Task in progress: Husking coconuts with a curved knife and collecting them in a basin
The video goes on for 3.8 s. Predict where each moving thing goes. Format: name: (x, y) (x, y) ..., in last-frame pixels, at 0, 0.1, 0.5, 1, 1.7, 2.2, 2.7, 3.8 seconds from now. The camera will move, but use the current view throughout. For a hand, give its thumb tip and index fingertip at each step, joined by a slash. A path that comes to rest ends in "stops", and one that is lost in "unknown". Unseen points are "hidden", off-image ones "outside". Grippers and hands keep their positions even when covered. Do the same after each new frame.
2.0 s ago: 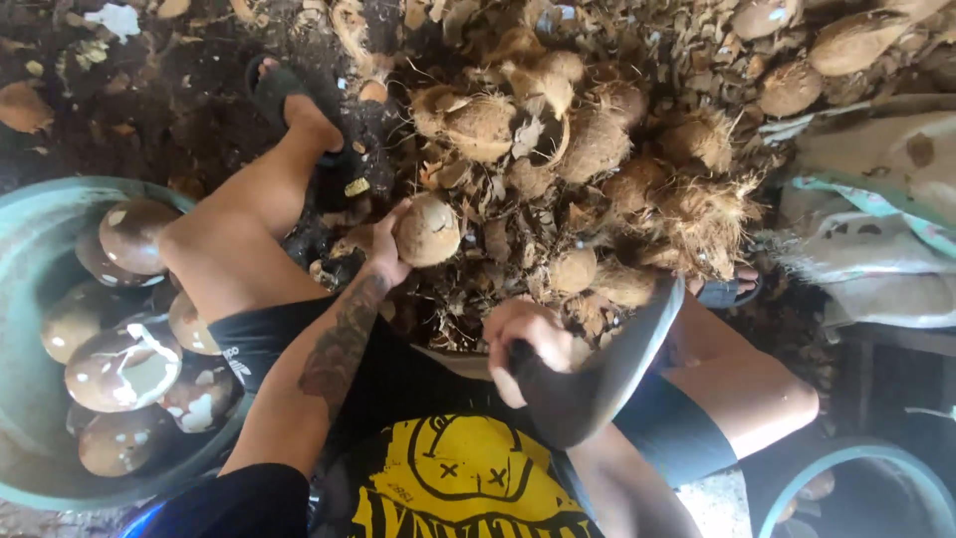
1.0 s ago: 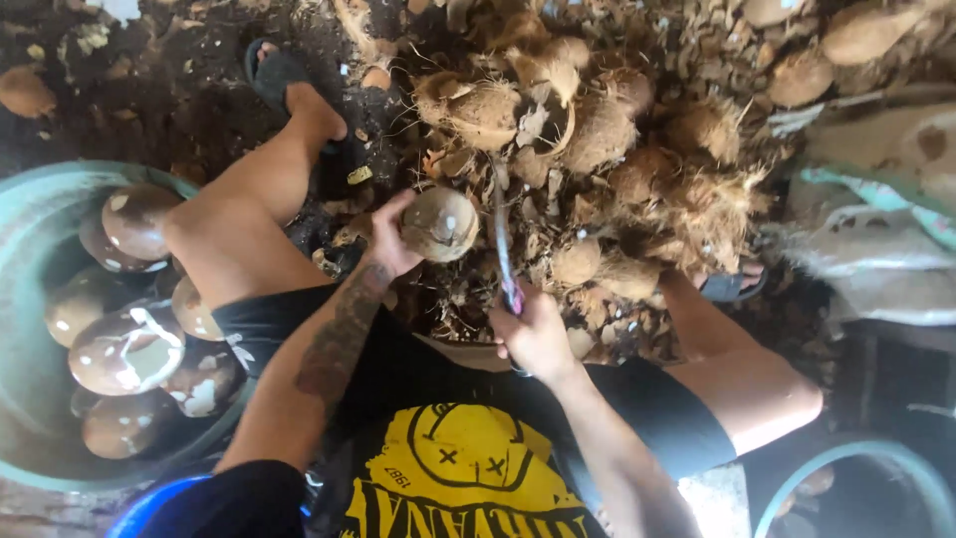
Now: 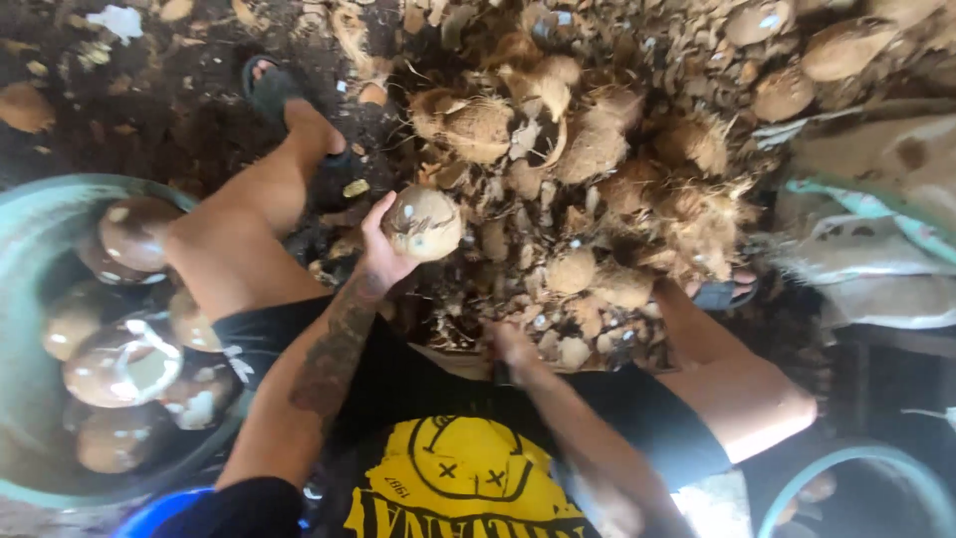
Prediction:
curved knife: (499, 267) (499, 268) (459, 282) (580, 358) (472, 281) (597, 394) (626, 336) (576, 270)
left hand: (396, 190)/(421, 194) (385, 187)/(423, 188) (415, 197)/(420, 218) (405, 200)/(414, 214) (415, 196)/(421, 213) (410, 203)/(423, 222) (414, 206)/(420, 214) (413, 205)/(424, 205)
right hand: (478, 333)/(478, 343) (488, 329)/(489, 344) (474, 338)/(477, 325) (486, 335)/(486, 340) (486, 336)/(492, 321) (503, 335)/(500, 333) (536, 308)/(536, 302) (508, 334)/(504, 340)

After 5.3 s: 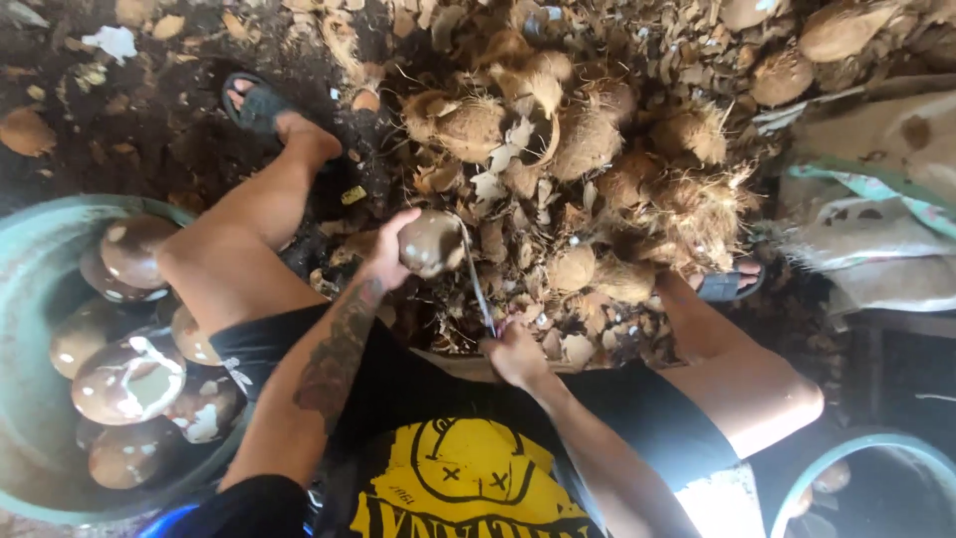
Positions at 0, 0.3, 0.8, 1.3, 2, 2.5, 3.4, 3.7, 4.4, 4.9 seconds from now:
smooth brown coconut with chipped shell: (430, 244) (423, 223) (417, 219) (421, 252) (421, 241) (426, 223) (430, 230) (428, 240) (427, 233) (427, 247)
curved knife: (476, 284) (461, 263) (489, 280) (541, 277) (589, 357) (493, 279) (585, 282) (623, 283) (487, 272) (630, 383)
left hand: (420, 200)/(416, 213) (403, 195)/(426, 196) (397, 191)/(404, 198) (417, 214)/(424, 224) (411, 200)/(416, 217) (396, 192)/(417, 203) (409, 200)/(421, 206) (405, 201)/(422, 207) (410, 201)/(424, 211) (414, 213)/(431, 228)
right hand: (473, 345)/(485, 352) (467, 342)/(469, 355) (475, 334)/(469, 337) (487, 343)/(486, 325) (484, 334)/(489, 339) (475, 346)/(473, 346) (483, 332)/(481, 338) (498, 309)/(501, 321) (479, 335)/(481, 329) (496, 337)/(501, 342)

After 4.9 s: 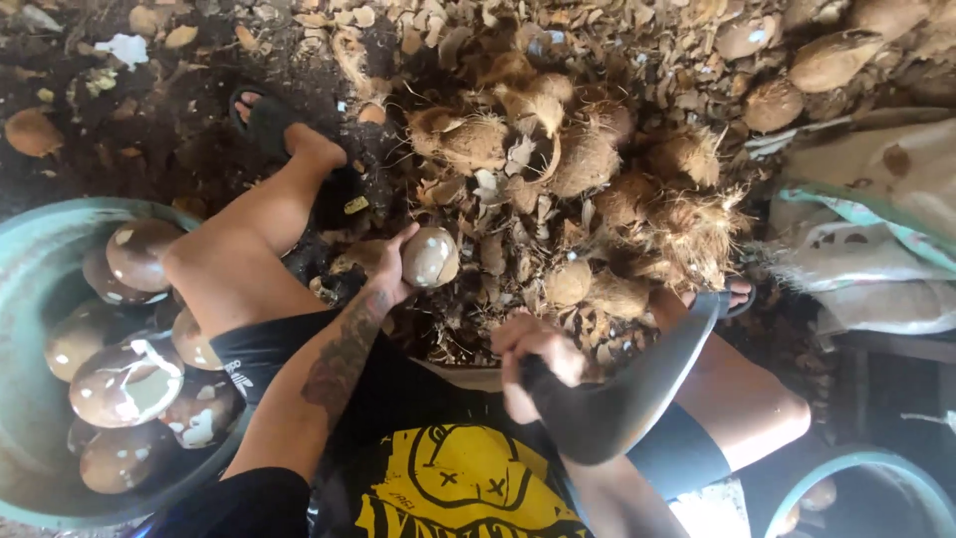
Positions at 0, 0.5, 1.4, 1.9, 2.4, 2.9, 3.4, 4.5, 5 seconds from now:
curved knife: (627, 396) (539, 290) (469, 287) (445, 290) (450, 287) (458, 286) (486, 272) (508, 268) (469, 298)
left hand: (418, 223)/(433, 238) (417, 213)/(420, 226) (415, 202)/(420, 209) (406, 200)/(411, 222) (425, 208)/(428, 216) (420, 208)/(433, 216) (415, 203)/(426, 210) (421, 216)/(444, 218) (409, 203)/(434, 211)
right hand: (497, 347)/(503, 352) (495, 342)/(490, 343) (461, 355)/(474, 338) (461, 361)/(466, 338) (477, 350)/(473, 338) (477, 352)/(476, 334) (475, 336)/(479, 323) (495, 328)/(495, 308) (482, 348)/(485, 318)

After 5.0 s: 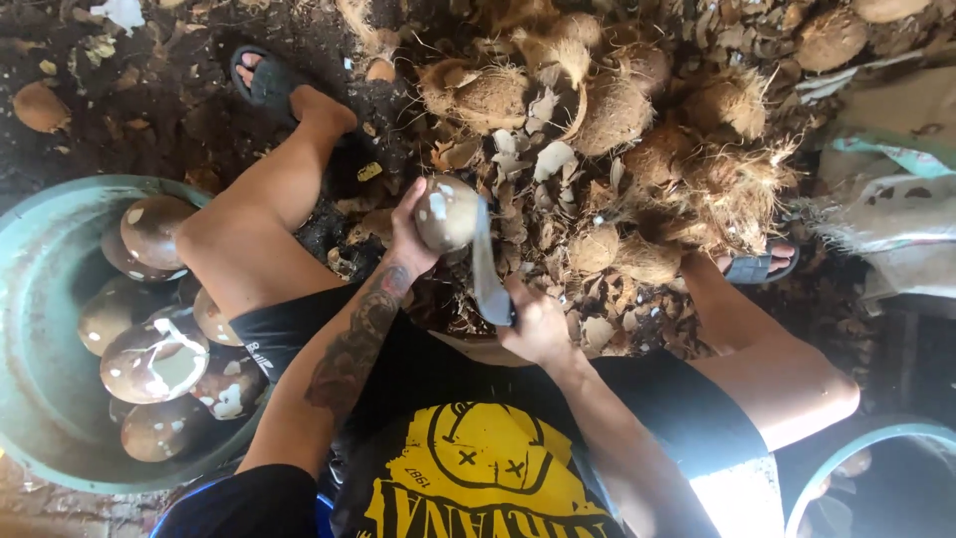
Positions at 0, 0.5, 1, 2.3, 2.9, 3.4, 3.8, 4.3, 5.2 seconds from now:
smooth brown coconut with chipped shell: (447, 214) (451, 214) (455, 225) (382, 194) (209, 257) (206, 256) (211, 257) stops
curved knife: (487, 272) (462, 286) (503, 247) (549, 196) stops
left hand: (420, 174)/(447, 180) (431, 177)/(445, 187) (446, 184)/(450, 192) (313, 166)/(362, 146) (152, 240)/(186, 224) (130, 259)/(165, 239) (207, 165)/(198, 146) (531, 217)/(532, 195) (507, 199)/(500, 178)
right hand: (502, 322)/(504, 291) (498, 334)/(504, 302) (496, 306)/(509, 292) (367, 202)/(392, 133) (207, 241)/(228, 200) (239, 238)/(236, 196) (403, 156)/(412, 102) (589, 258)/(614, 243) (649, 266)/(675, 283)

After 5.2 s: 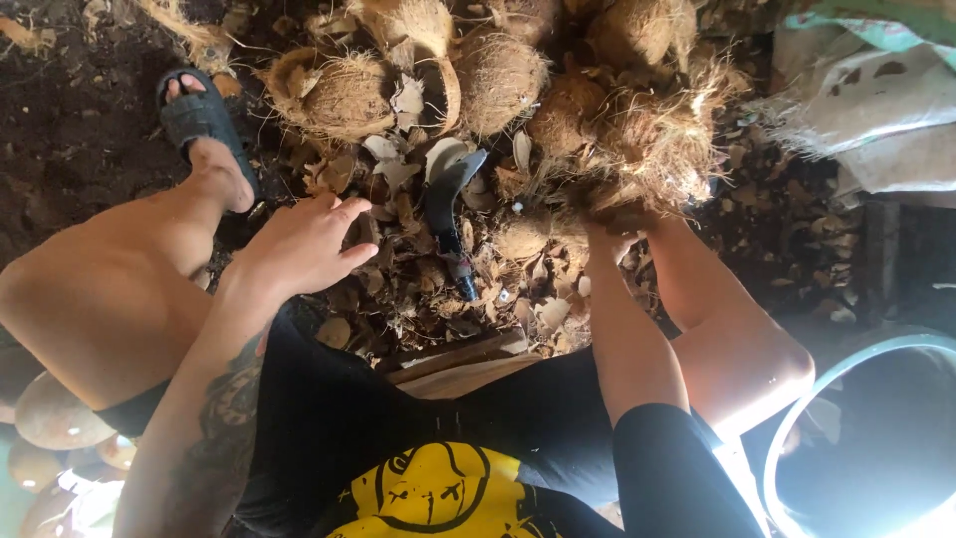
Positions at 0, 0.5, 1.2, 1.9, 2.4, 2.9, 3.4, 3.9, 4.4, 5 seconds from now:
hairy brown coconut: (597, 212) (593, 229) (587, 224) (590, 248) (565, 304) (605, 372) (591, 367) (560, 353) (468, 319) (396, 378)
left hand: (372, 248)/(366, 213) (390, 247)/(384, 212) (389, 250)/(381, 217) (396, 262)/(394, 227) (518, 346)/(556, 229) (568, 366)/(611, 288) (558, 379)/(618, 276) (544, 348)/(580, 253) (477, 372)/(474, 250) (389, 383)/(394, 270)
right hand: (596, 212)/(628, 221) (571, 221)/(576, 228) (563, 233)/(611, 226) (599, 228)/(599, 254) (622, 314)/(585, 272) (561, 385)/(665, 335) (621, 355)/(653, 326) (600, 334)/(635, 297) (530, 255)/(535, 251) (463, 276)/(459, 279)

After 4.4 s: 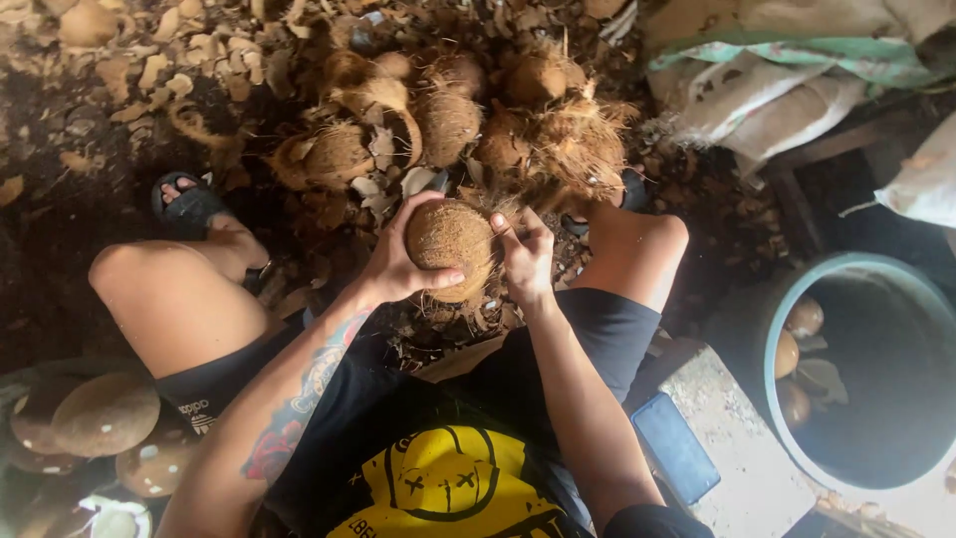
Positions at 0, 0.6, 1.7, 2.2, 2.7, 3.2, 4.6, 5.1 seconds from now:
hairy brown coconut: (450, 250) (402, 279) (383, 306) (371, 305) (349, 283) (350, 283) (344, 306) (401, 325)
tuft of coconut fibre: hidden hidden (321, 285) (604, 93) (581, 121) (549, 123) stops
left hand: (463, 286)/(445, 198) (394, 304)/(388, 222) (362, 273)/(368, 233) (360, 273)/(385, 259) (291, 252)/(332, 240) (311, 245)/(347, 238) (284, 275)/(315, 249) (379, 333)/(402, 267)
right hand: (493, 217)/(498, 216) (439, 211)/(438, 220) (393, 171)/(400, 239) (657, 69)/(632, 112) (543, 153)/(548, 142) (316, 265)/(314, 263) (384, 187)/(332, 253) (479, 168)/(417, 194)

